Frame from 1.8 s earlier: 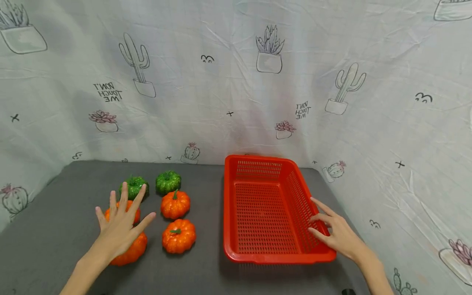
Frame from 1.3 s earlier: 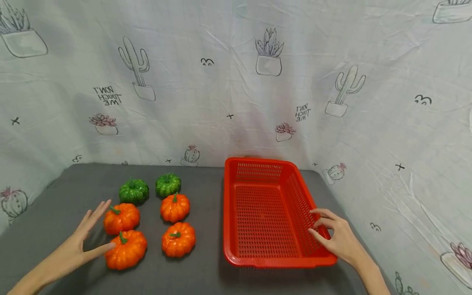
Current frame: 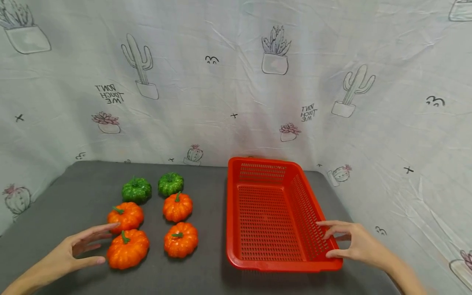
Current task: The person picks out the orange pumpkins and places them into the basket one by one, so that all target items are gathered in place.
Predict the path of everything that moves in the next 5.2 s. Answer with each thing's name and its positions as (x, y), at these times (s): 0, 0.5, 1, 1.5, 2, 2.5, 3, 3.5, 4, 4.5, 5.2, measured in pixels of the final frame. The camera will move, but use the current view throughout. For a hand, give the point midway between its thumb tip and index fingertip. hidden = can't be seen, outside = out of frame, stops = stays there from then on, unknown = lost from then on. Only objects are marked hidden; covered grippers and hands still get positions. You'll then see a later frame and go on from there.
orange pumpkin: (128, 249) (128, 249) (131, 249) (133, 249) (133, 248) (133, 247) (137, 244) (153, 235) (188, 205) (229, 182) (268, 160)
left hand: (105, 241) (118, 242) (127, 243) (131, 242) (134, 243) (134, 242) (141, 237) (159, 228) (192, 198) (235, 176) (274, 153)
right hand: (324, 250) (331, 257) (332, 261) (333, 265) stops

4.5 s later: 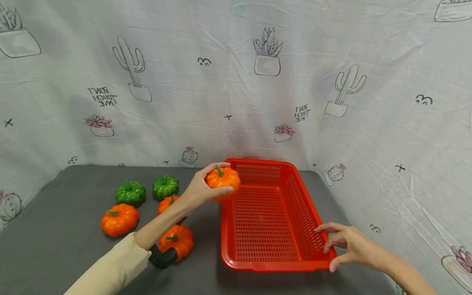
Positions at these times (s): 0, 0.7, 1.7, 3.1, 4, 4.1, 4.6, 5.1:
orange pumpkin: (223, 183) (261, 161) (288, 171) (274, 189) stops
left hand: (229, 177) (267, 154) (292, 166) (279, 186) stops

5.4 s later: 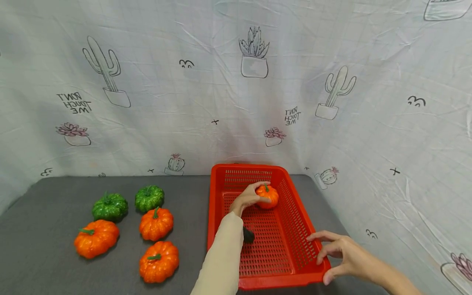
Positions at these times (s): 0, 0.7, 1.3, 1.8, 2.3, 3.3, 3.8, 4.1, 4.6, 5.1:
left hand: (269, 194) (269, 193) (270, 189) (269, 194) (269, 190) (258, 154) (209, 201) (170, 232) (134, 246) (140, 256)

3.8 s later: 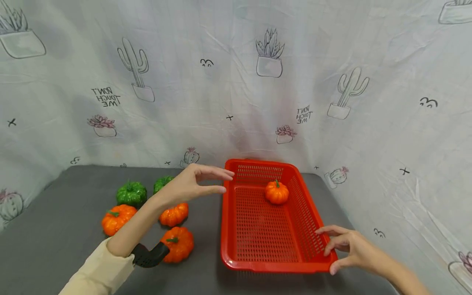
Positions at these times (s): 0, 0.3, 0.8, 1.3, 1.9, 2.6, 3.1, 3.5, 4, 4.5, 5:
orange pumpkin: (177, 244) (177, 244) (177, 244) (177, 244) (177, 244) (176, 245) (180, 246) (181, 247) (180, 246) (181, 232) (194, 219)
left hand: (226, 187) (190, 215) (156, 227) (160, 238) (168, 242) (179, 243) (186, 245) (188, 247) (187, 242) (190, 226) (204, 212)

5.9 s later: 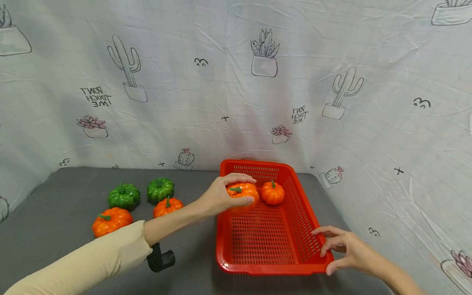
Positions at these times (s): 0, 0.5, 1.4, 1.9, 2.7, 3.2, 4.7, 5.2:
orange pumpkin: (242, 197) (273, 189) (299, 187) (297, 205) (288, 212) (287, 215) (281, 231) (280, 230)
left hand: (253, 192) (285, 182) (308, 185) (307, 206) (298, 216) (297, 217) (285, 236) (286, 235)

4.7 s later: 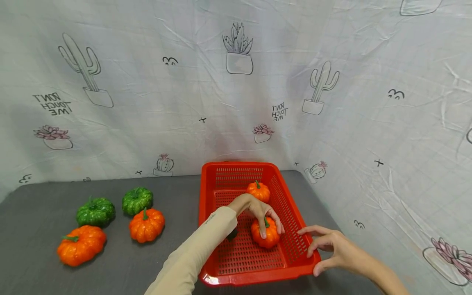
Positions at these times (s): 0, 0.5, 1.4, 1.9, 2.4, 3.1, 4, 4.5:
left hand: (271, 238) (272, 237) (270, 233) (269, 233) (270, 233) (270, 230) (268, 228) (273, 217)

